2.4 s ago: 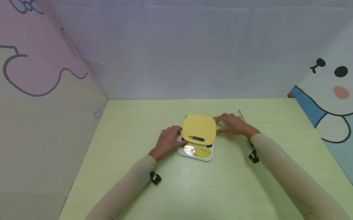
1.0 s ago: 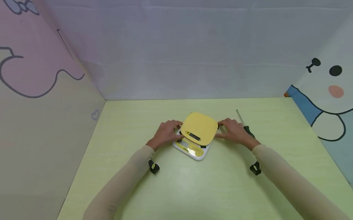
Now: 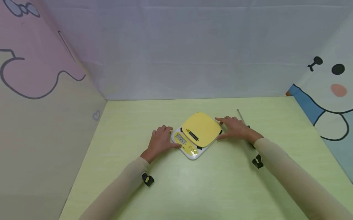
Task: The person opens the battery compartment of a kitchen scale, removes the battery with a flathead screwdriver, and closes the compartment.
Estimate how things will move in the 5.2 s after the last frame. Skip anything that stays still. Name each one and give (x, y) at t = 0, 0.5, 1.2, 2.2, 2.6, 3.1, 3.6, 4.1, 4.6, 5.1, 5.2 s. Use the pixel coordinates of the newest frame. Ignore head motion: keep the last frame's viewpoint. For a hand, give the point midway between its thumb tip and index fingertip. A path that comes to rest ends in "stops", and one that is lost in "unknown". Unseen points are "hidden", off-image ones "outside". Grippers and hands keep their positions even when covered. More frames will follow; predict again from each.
left hand: (176, 138) (175, 146) (174, 143) (175, 132) (176, 130) (174, 132) (174, 137) stops
right hand: (215, 128) (215, 129) (216, 131) (217, 139) (216, 143) (220, 140) (220, 135) stops

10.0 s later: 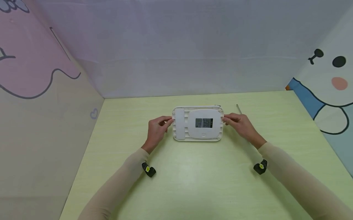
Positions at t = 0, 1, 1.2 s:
yellow and white kitchen scale: (197, 123) (197, 131) (198, 133)

